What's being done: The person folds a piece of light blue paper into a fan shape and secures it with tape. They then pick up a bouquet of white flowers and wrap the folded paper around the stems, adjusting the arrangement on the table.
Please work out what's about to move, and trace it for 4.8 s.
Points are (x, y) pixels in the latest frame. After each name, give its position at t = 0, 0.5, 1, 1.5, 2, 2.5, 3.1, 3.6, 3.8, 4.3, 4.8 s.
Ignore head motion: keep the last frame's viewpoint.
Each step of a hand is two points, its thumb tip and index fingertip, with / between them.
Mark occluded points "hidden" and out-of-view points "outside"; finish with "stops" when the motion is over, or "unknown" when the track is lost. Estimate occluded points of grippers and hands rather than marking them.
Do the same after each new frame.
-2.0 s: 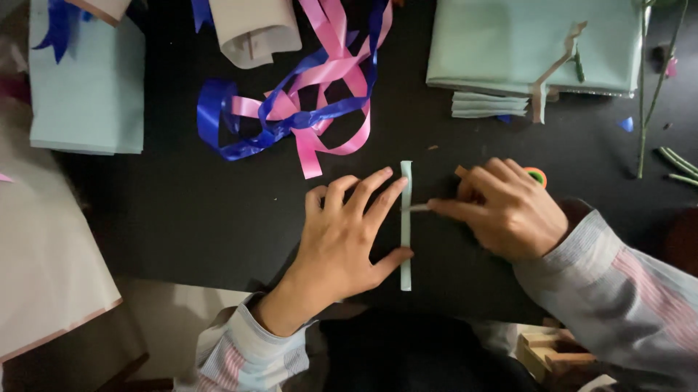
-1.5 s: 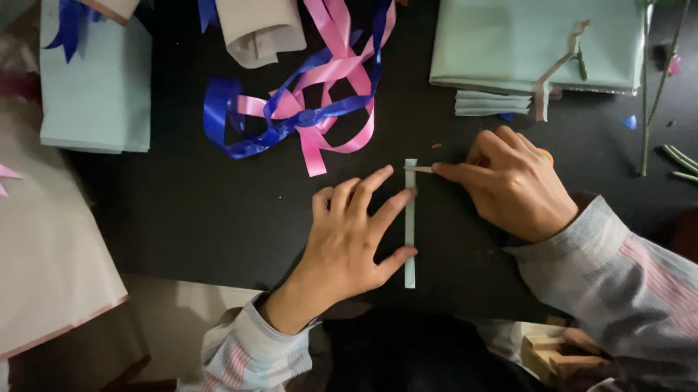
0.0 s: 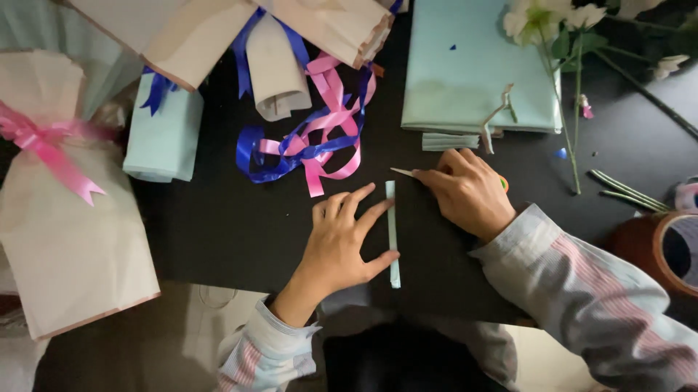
light blue pleated paper: (393, 234) (393, 212) (438, 169) (442, 182) (439, 171) (441, 167) (431, 222) (432, 160) (433, 181) (438, 151) (432, 145)
orange-handled scissors: (458, 185) (490, 204) stops
left hand: (398, 256)/(389, 199) (377, 241)/(389, 191) (437, 176)/(434, 159) (444, 183)/(441, 161) (426, 167)/(422, 150) (404, 153)/(407, 151) (425, 188)/(430, 179) (406, 139)/(406, 133) (408, 145)/(406, 148) (419, 146)/(404, 124) (418, 148)/(421, 153)
right hand: (426, 177)/(419, 177) (412, 209)/(415, 199) (439, 183)/(443, 172) (435, 193)/(448, 163) (446, 168)/(450, 171) (475, 157)/(476, 181) (457, 181)/(471, 135) (488, 157)/(489, 143) (466, 164)/(466, 154) (488, 145)/(487, 140) (463, 159)/(461, 151)

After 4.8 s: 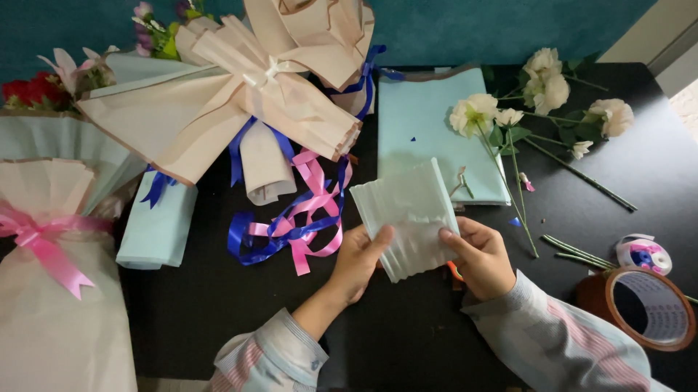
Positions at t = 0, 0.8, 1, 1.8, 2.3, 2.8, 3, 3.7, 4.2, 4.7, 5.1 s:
light blue pleated paper: (407, 220) (415, 233) (415, 242) (411, 221) (417, 220) (411, 228) (409, 234) (412, 232) (410, 245) (412, 246) (405, 241)
left hand: (394, 223)/(398, 227) (411, 239)/(407, 227) (415, 247)/(406, 233) (367, 209)/(371, 215) (369, 208)/(368, 211) (366, 208)/(369, 207) (361, 209)/(366, 210) (359, 214)/(364, 224) (381, 218)/(382, 220) (366, 214)/(368, 240) (365, 212)/(364, 238)
right hand: (435, 231)/(432, 224) (418, 248)/(424, 228) (414, 249)/(423, 236) (447, 223)/(450, 223) (463, 214)/(462, 219) (441, 217)/(437, 224) (443, 221)/(437, 229) (455, 221)/(444, 235) (447, 223)/(446, 240) (459, 214)/(445, 234) (451, 218)/(443, 234)

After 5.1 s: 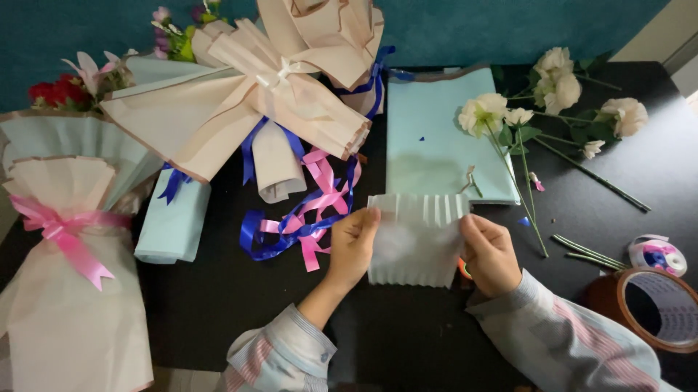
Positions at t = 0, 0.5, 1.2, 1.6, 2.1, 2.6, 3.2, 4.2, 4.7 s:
light blue pleated paper: (416, 240) (419, 258) (429, 254) (421, 246) (430, 235) (423, 221) (427, 237) (418, 254) (414, 258)
left hand: (376, 210)/(375, 236) (407, 227)/(398, 232) (377, 204)/(373, 238) (411, 224)/(399, 228) (421, 241)/(404, 226) (401, 222)/(385, 211) (405, 233)/(394, 216) (424, 242)/(416, 234) (422, 243)/(416, 235)
right hand: (462, 217)/(454, 233) (446, 233)/(454, 245) (470, 214)/(458, 227) (448, 228)/(451, 235) (447, 229)/(455, 224) (446, 228)/(449, 218) (459, 217)/(457, 220) (424, 242)/(426, 237) (437, 238)/(430, 242)

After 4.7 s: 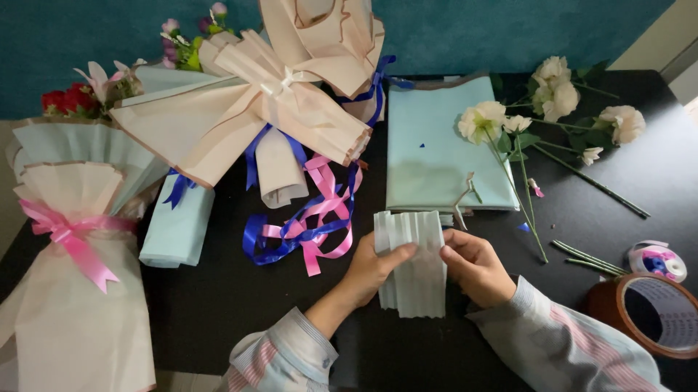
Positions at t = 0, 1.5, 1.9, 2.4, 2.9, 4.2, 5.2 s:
light blue pleated paper: (412, 264) (422, 257) (415, 255) (413, 258) (409, 254) (336, 217) (332, 221)
beige and blue bouquet with white bow: (258, 84) (258, 84) (258, 84) (258, 84) (258, 84) (242, 88) (298, 51)
left hand: (419, 248)/(414, 241) (428, 255)/(420, 241) (424, 246)/(415, 242) (431, 255)/(418, 247) (419, 247)/(411, 253) (338, 193)/(329, 192) (327, 198)/(322, 189)
right hand: (435, 244)/(428, 248) (456, 232)/(450, 241) (454, 237)/(445, 248) (438, 246)/(438, 249) (430, 260)/(432, 259) (279, 137)/(281, 85) (337, 169)/(381, 89)

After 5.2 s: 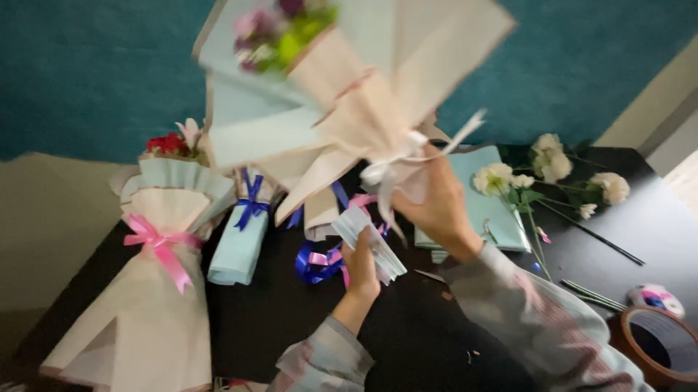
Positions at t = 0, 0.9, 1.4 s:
light blue pleated paper: (369, 245) (389, 252) (401, 256)
beige and blue bouquet with white bow: (365, 114) (483, 206) (457, 221)
left hand: (368, 224)/(360, 220) (401, 235)/(389, 227) (413, 249)/(407, 242)
right hand: (387, 192)/(421, 140) (478, 262)/(507, 244) (494, 286)/(498, 280)

